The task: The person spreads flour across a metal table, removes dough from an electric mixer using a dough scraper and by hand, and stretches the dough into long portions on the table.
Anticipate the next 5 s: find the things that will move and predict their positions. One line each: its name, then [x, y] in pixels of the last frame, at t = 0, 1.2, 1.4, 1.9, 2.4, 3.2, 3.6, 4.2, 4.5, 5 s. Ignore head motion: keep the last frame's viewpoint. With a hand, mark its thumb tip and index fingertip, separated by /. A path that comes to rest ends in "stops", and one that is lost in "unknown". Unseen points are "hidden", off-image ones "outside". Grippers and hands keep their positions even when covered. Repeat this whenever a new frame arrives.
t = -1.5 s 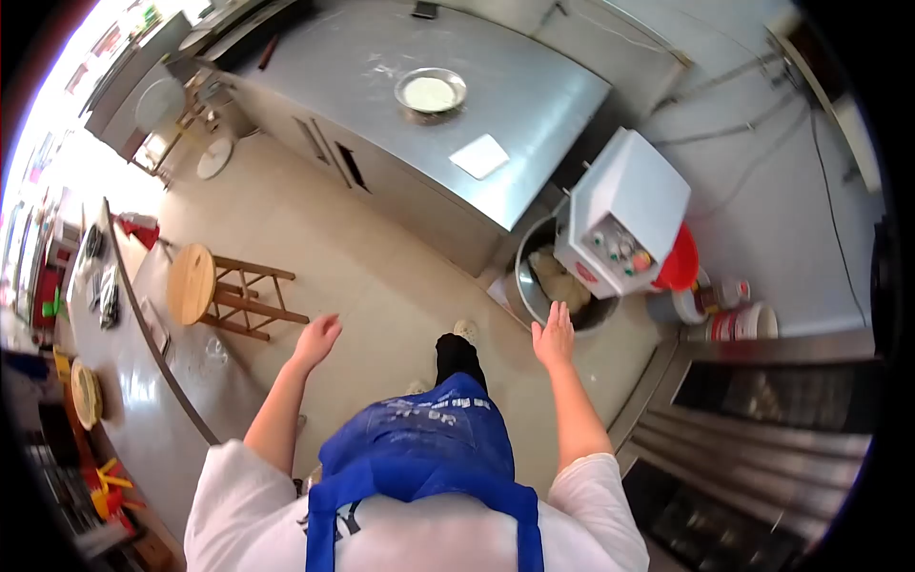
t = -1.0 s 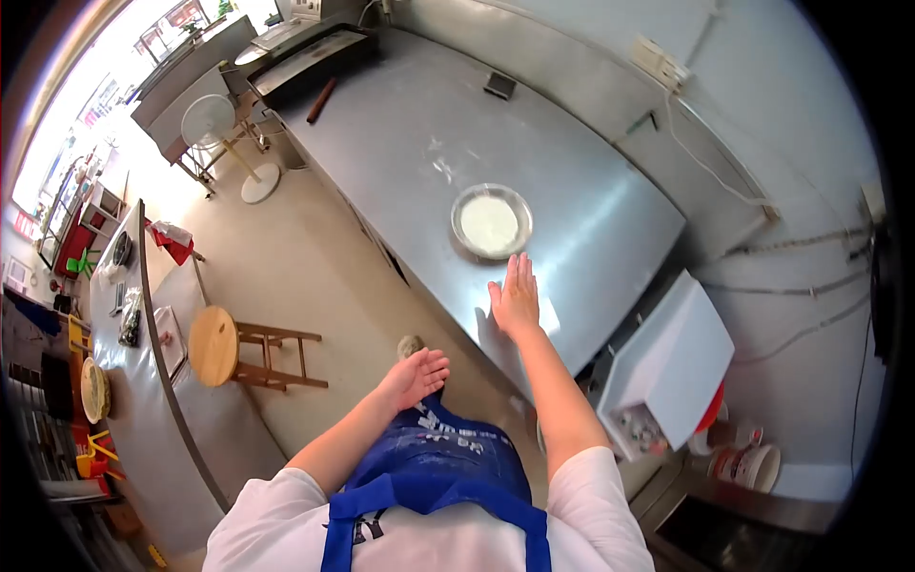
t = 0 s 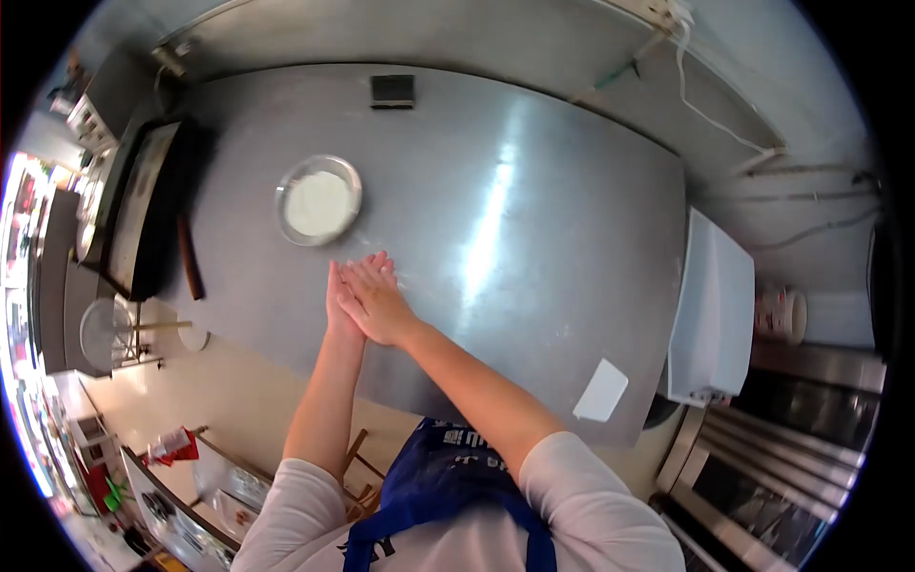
white plastic dough scraper: [600, 390] [531, 358] [430, 372] [295, 359] [336, 327] [359, 333] [384, 364] [435, 514] [439, 561] outside
left hand: [345, 265]/[374, 253] [485, 377]/[476, 362] [426, 390]/[428, 382] [274, 364]/[280, 358] [311, 323]/[321, 320] [338, 334]/[346, 329] [368, 385]/[374, 373] [430, 541]/[432, 527] outside outside
right hand: [347, 298]/[349, 270] [553, 366]/[553, 353] [452, 359]/[450, 351] [282, 196]/[285, 195] [479, 221]/[479, 224] [487, 334]/[510, 319] [506, 349]/[509, 343] [548, 401]/[551, 389] [563, 462]/[568, 449] [617, 495]/[622, 486]

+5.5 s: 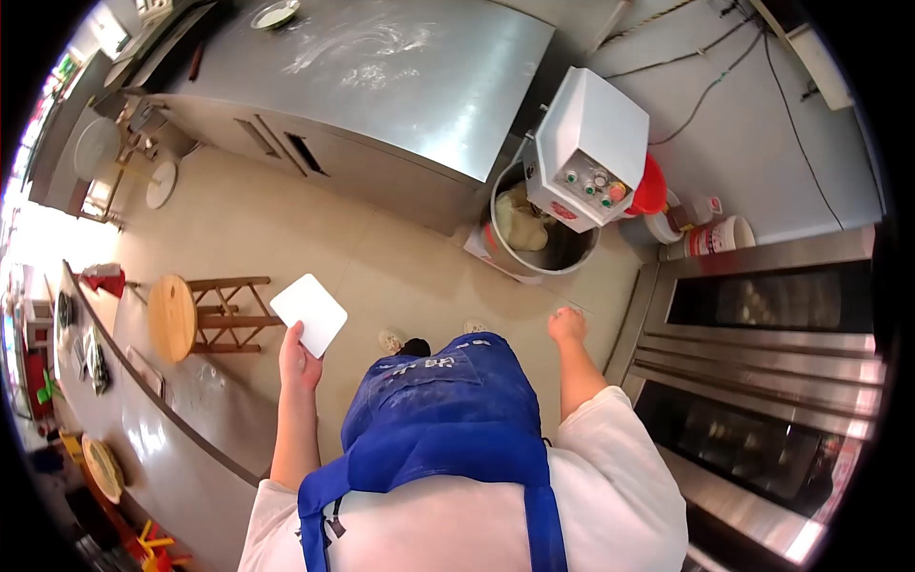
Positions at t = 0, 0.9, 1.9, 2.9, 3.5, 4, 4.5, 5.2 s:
white plastic dough scraper: [309, 315] [405, 394] [333, 379] [120, 269] [76, 299] [84, 327] [62, 324] [60, 293]
left hand: [296, 323]/[306, 312] [404, 406]/[399, 393] [327, 393]/[330, 379] [122, 275]/[121, 266] [80, 302]/[76, 296] [84, 323]/[83, 318] [62, 325]/[61, 319] [57, 290]/[60, 304]
right hand: [555, 319]/[562, 315] [597, 252]/[603, 223] [567, 234]/[584, 211] [162, 142]/[173, 141] [67, 258]/[65, 258] [60, 317]/[60, 318] [58, 315]/[58, 321] [41, 251]/[43, 272]

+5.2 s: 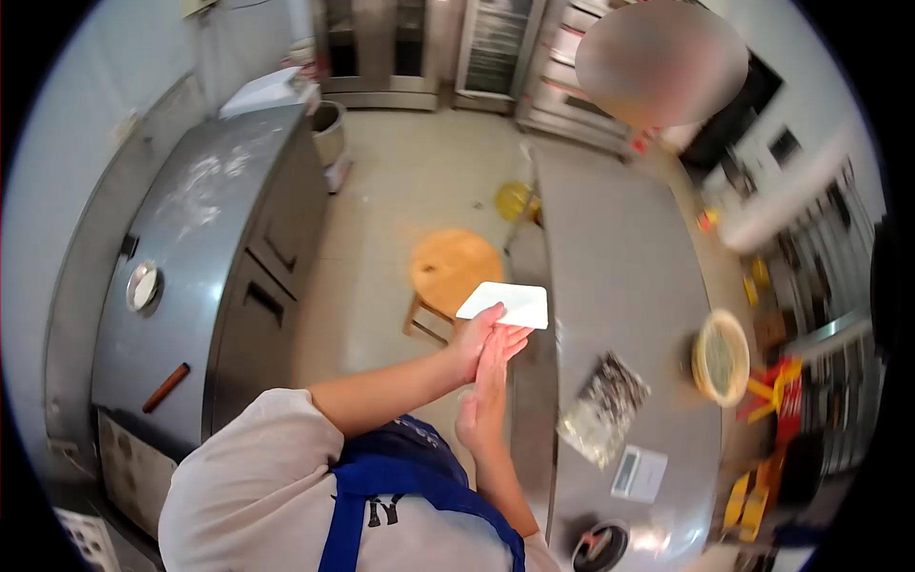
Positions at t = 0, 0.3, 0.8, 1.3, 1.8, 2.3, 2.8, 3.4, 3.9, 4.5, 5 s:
white plastic dough scraper: [506, 305] [272, 201] [280, 136] [316, 87] [335, 66] [346, 71] [346, 79] [329, 103] [314, 120] [312, 124] [311, 129]
left hand: [502, 305]/[527, 312] [268, 203]/[291, 193] [279, 137]/[296, 133] [311, 82]/[320, 86] [319, 80]/[325, 82] [334, 125]/[335, 123] [327, 124]/[330, 126] [319, 129]/[313, 135] [317, 128]/[309, 133] [319, 134]/[316, 140] [325, 130]/[320, 136]
right hand: [465, 384]/[499, 336] [233, 262]/[253, 224] [270, 145]/[287, 129] [331, 73]/[326, 84] [335, 61]/[337, 66] [347, 66]/[348, 69] [347, 75]/[348, 77] [334, 97]/[330, 99] [316, 116]/[313, 118] [312, 120]/[310, 125] [311, 127]/[309, 131]

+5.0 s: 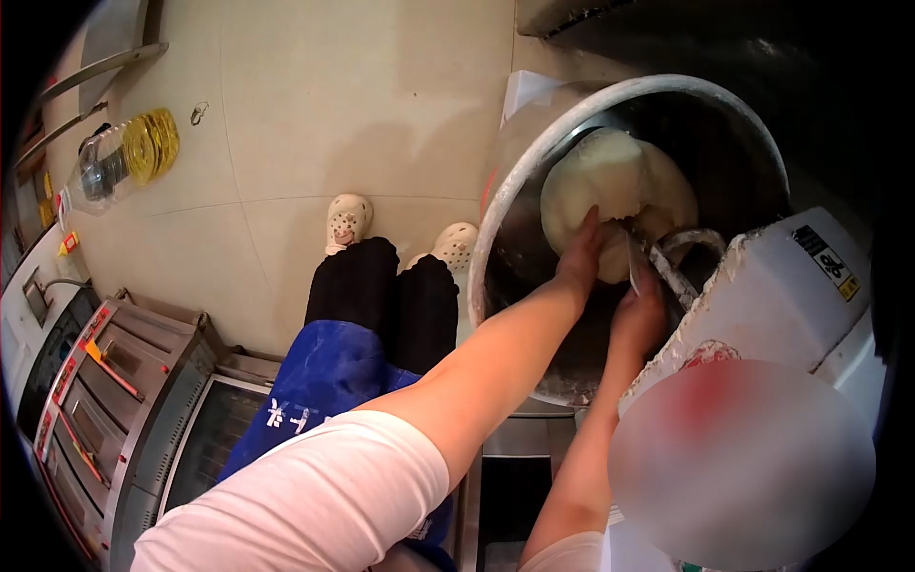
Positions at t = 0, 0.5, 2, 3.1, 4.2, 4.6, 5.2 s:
white plastic dough scraper: [636, 266] [624, 242] hidden [614, 182] [580, 262] stops
lump of pale dough: [606, 189] [610, 189] [615, 175] [593, 192] [669, 146] [641, 180] hidden
left hand: [574, 275]/[588, 254] [559, 269]/[579, 242] [564, 286]/[569, 265] [533, 264]/[549, 238] [635, 203]/[679, 152] [614, 212]/[638, 161] unknown
right hand: [638, 275]/[643, 255] [615, 239]/[622, 251] [539, 227]/[543, 224] [608, 194]/[615, 182] [594, 249]/[578, 219] [603, 229]/[599, 196] unknown

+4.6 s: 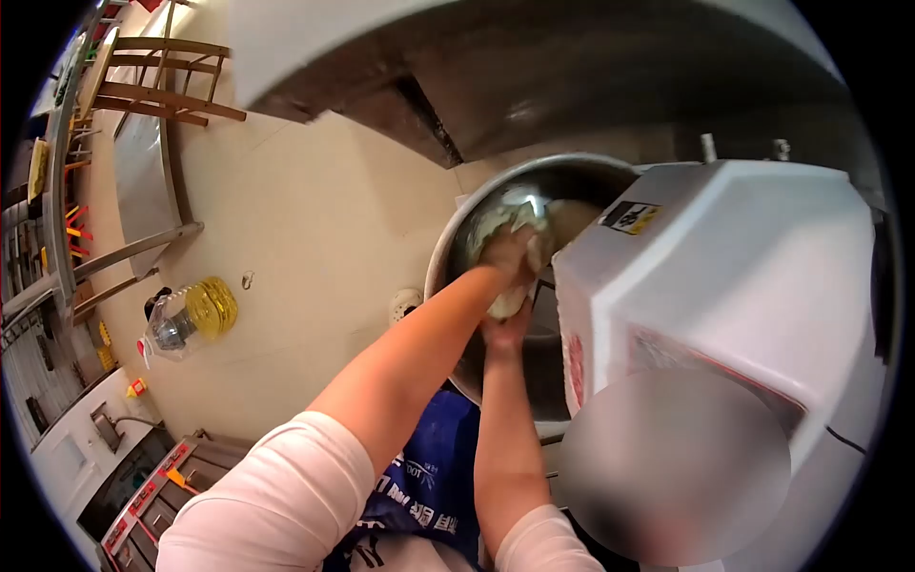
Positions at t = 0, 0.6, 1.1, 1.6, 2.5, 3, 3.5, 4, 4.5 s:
lump of pale dough: [512, 250] outside hidden hidden hidden hidden hidden hidden hidden
lump of pale dough: [572, 222] [572, 222] [572, 222] [572, 222] [572, 222] [572, 222] [572, 222] [572, 245] [552, 254]
left hand: [531, 274]/[535, 229] [234, 568]/[265, 469] unknown
right hand: [530, 288]/[515, 268] outside unknown

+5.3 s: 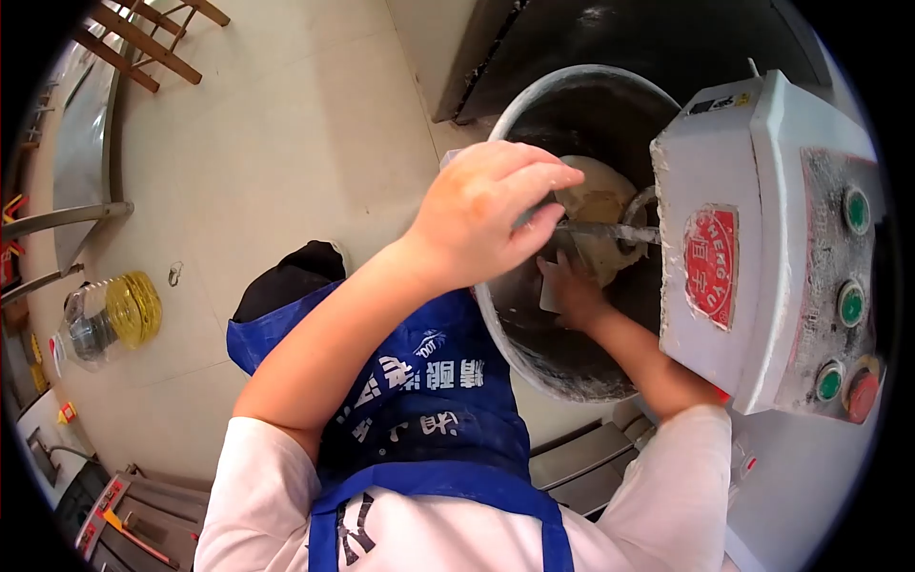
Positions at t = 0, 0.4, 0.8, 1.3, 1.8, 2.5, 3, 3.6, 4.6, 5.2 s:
white plastic dough scraper: [558, 287] [567, 275] [557, 215] [515, 148] [542, 173] [705, 410] [662, 227] [549, 219] [585, 270] [442, 236]
lump of pale dough: [600, 212] [600, 212] [603, 272] [596, 222] [593, 260] [582, 166] [590, 204] [596, 248] [588, 274] [544, 263]
left hand: [548, 202]/[569, 178] [561, 268]/[586, 225] [546, 183]/[557, 147] [480, 122]/[490, 111] [511, 136]/[520, 129] [790, 334]/[835, 268] [780, 305]/[827, 290] [610, 121]/[630, 57] [671, 142]/[713, 60] [494, 127]/[506, 101]
right hand: [549, 298]/[548, 271] [555, 276]/[555, 249] [610, 261]/[625, 244] [600, 239]/[638, 229] [613, 233]/[635, 226] [592, 212]/[634, 208] [595, 233]/[638, 227] [570, 253]/[610, 251] [514, 270]/[504, 273] [535, 276]/[576, 237]

